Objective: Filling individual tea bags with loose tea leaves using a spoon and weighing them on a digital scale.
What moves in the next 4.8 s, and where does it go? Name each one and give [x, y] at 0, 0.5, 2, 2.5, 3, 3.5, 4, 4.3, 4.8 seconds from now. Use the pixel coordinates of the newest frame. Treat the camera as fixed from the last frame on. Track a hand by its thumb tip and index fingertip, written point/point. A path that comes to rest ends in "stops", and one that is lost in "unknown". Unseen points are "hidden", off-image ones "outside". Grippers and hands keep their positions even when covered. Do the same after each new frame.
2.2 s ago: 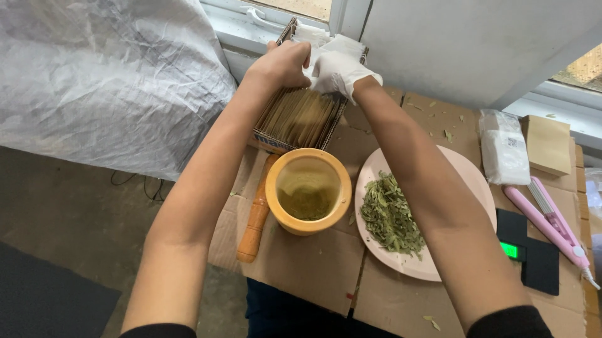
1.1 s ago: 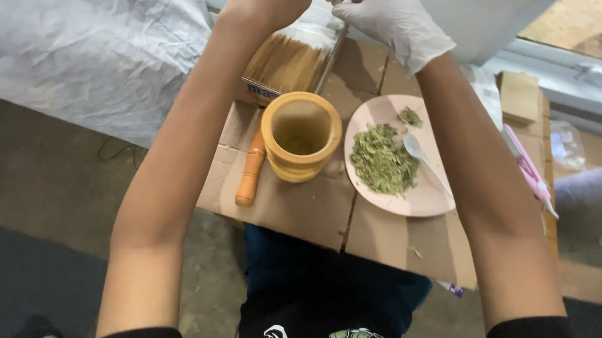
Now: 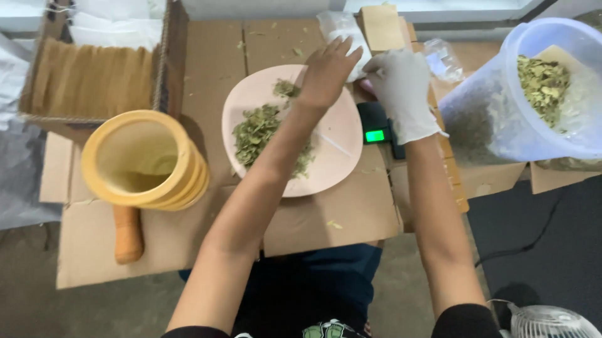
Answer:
white drawstring tea bag: hidden hidden hidden hidden hidden [372, 58] [350, 70] [279, 99] [247, 90]
left hand: [342, 66]/[356, 52] [336, 41]/[347, 48] [351, 47]/[368, 29] [363, 76]/[368, 54] [361, 72]/[370, 47] [360, 72]/[371, 43] [338, 87]/[337, 88] [287, 109]/[281, 117] [272, 91]/[253, 111]
right hand: [368, 82]/[366, 70] [365, 66]/[362, 58] [360, 77]/[364, 64] [365, 67]/[368, 66] [366, 66]/[368, 63] [384, 61]/[384, 58] [380, 57]/[389, 41] [286, 114]/[290, 105] [260, 111]/[253, 111]

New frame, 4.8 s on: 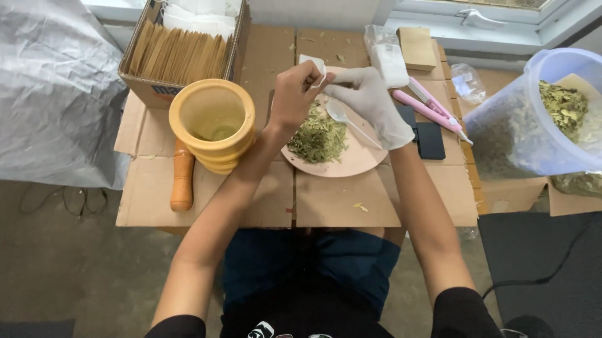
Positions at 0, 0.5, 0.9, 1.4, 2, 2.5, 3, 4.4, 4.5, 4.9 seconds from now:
white drawstring tea bag: [313, 69] [322, 80] [325, 81] [323, 82] [309, 81] [316, 81] [337, 98] [327, 92] [327, 93] [333, 93]
left hand: [333, 74]/[313, 89] [335, 78]/[316, 88] [327, 83]/[320, 89] [329, 87]/[323, 92] [328, 90]/[321, 97] [328, 89]/[321, 96] [323, 105]/[341, 66] [332, 96]/[333, 113] [332, 94]/[334, 112] [330, 93]/[336, 103]
right hand: [322, 87]/[316, 87] [324, 88]/[323, 89] [322, 94]/[320, 77] [329, 93]/[323, 80] [331, 89]/[320, 79] [331, 94]/[327, 81] [338, 93]/[336, 83] [330, 74]/[330, 56] [328, 82]/[330, 61] [325, 81]/[329, 49]

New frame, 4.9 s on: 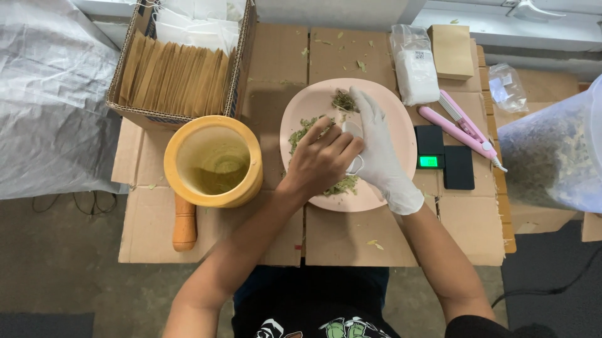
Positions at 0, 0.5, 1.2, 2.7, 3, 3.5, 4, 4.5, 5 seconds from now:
white drawstring tea bag: [350, 137] [353, 151] [358, 143] [347, 128] [347, 128] [348, 131] [349, 131] [338, 129] [337, 130]
white plastic spoon: [382, 168] [382, 168] [382, 168] [382, 168] [382, 168] [382, 168] [382, 168] [376, 159] [404, 141]
left hand: [346, 137]/[353, 147] [347, 150]/[354, 132] [348, 142]/[358, 127] [341, 138]/[345, 111] [348, 142]/[352, 112] [353, 141]/[353, 111] [355, 144]/[354, 112] [346, 140]/[346, 110] [340, 138]/[343, 112]
right hand: [341, 123]/[347, 84] [338, 146]/[357, 88] [353, 133]/[361, 82] [355, 118]/[358, 108] [355, 116]/[356, 105] [351, 120]/[354, 111] [347, 121]/[351, 113] [370, 158]/[379, 148] [407, 137]/[409, 129]

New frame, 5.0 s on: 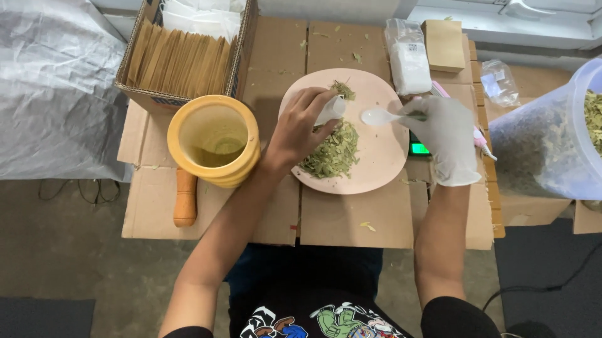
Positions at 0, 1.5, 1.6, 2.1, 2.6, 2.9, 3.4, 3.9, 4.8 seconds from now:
white plastic spoon: [391, 116] [354, 129] [354, 126] [363, 123] [363, 123] [363, 125] [363, 125] [366, 120] [379, 99]
left hand: [333, 120]/[336, 92] [333, 119]/[335, 93] [333, 119]/[336, 93] [330, 114]/[333, 88] [327, 112]/[331, 85] [341, 121]/[337, 92] [334, 130]/[332, 101] stops
right hand: [398, 121]/[400, 114] [344, 143]/[350, 137] [345, 141]/[351, 136] [357, 116]/[361, 112] [364, 87]/[367, 73] [363, 117]/[367, 113] [374, 133]/[376, 123] [374, 129]/[375, 119] [383, 104]/[390, 100]

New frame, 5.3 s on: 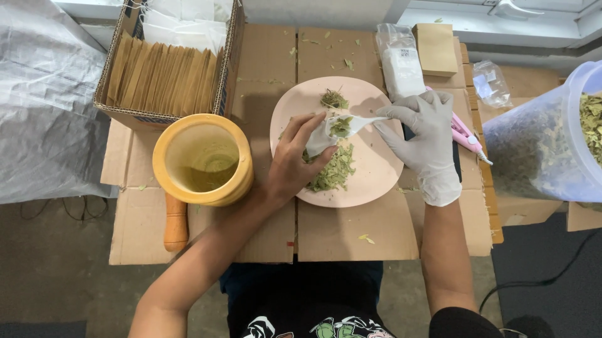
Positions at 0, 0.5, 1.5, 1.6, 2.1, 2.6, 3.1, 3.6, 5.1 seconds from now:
white plastic spoon: [368, 120] [366, 125] [371, 129] [370, 131] [361, 135] [380, 105] [357, 120] [364, 116] [387, 109]
left hand: [334, 147]/[324, 112] [334, 148]/[329, 116] [337, 159]/[329, 115] [336, 160]/[326, 114] [331, 154]/[327, 124] [328, 145]/[320, 118] [328, 140]/[317, 117] [334, 143]/[320, 119] [336, 146]/[322, 117]
right hand: [376, 121]/[380, 118] [383, 121]/[372, 115] [386, 123]/[391, 115] [383, 127]/[389, 119] [373, 139]/[383, 130] [405, 89]/[407, 81] [367, 106]/[368, 104] [380, 99]/[379, 101] [420, 89]/[416, 91]

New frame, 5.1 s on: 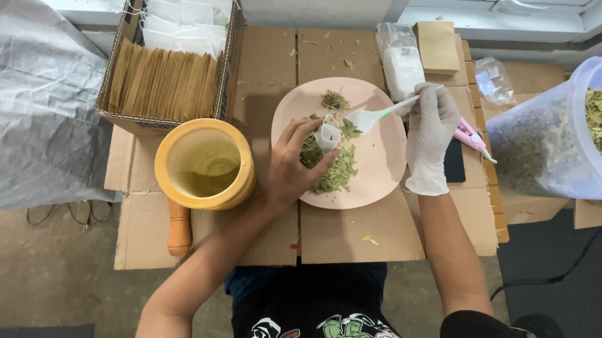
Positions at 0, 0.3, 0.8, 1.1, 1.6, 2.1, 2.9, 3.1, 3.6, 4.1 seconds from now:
white plastic spoon: [387, 111] [381, 116] [384, 114] [381, 124] [378, 134] [373, 135] [384, 126] [387, 114] [359, 127] [361, 123]
right hand: [420, 89]/[417, 92] [417, 93]/[414, 95] [421, 93]/[417, 98] [404, 112]/[408, 110] [406, 134]/[405, 127] [399, 137]/[399, 128] [422, 122]/[419, 117] [416, 92]/[417, 91] [370, 111]/[369, 113] [377, 107]/[374, 112]

